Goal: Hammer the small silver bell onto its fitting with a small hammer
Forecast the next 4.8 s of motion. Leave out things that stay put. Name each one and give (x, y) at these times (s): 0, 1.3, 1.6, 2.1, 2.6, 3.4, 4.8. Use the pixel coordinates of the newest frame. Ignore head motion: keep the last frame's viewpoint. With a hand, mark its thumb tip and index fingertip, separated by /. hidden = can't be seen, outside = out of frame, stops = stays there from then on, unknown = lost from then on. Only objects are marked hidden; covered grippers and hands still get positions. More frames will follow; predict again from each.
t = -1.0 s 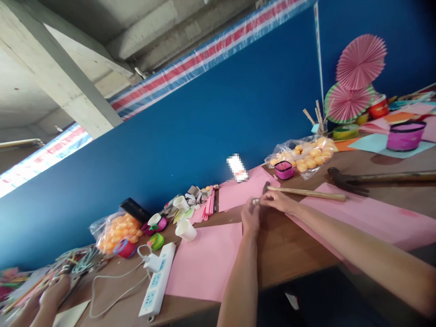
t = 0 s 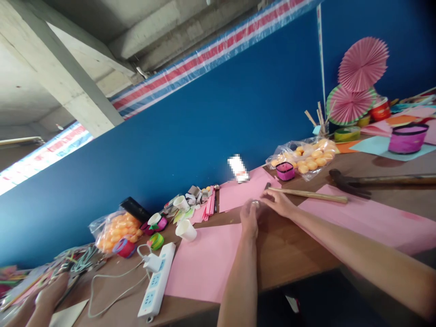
small silver bell: (255, 203) (246, 203) stops
small hammer with light wooden handle: (305, 193) (286, 190) (281, 192) stops
left hand: (255, 203)/(252, 197) (244, 204)/(243, 199) (245, 203)/(244, 199) (244, 203)/(244, 199) (243, 202)/(244, 198) (240, 201)/(238, 196) (241, 203)/(241, 198)
right hand: (262, 198)/(261, 198) (270, 190)/(266, 186) (267, 193)/(261, 189) (268, 193)/(261, 189) stops

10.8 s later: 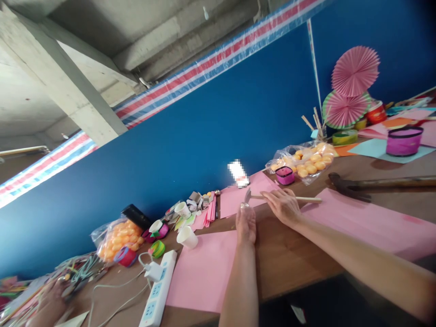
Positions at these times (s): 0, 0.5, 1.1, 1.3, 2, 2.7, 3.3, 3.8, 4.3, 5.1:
right hand: (267, 198)/(261, 191) (268, 198)/(262, 190) (267, 199)/(260, 192) (266, 199)/(259, 194) (265, 200)/(259, 194) (263, 203)/(257, 198) (263, 206)/(257, 199) (266, 201)/(264, 198) (266, 199)/(269, 199) (263, 203)/(263, 200)

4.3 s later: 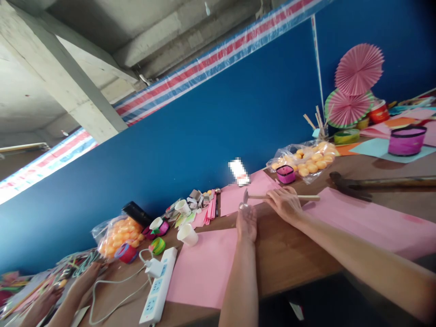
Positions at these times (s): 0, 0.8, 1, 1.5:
small hammer with light wooden handle: (281, 197) (280, 199) (281, 198) (292, 196)
right hand: (267, 198)/(269, 198) (264, 201)/(264, 199) (266, 199)/(265, 196) (277, 197)/(274, 198)

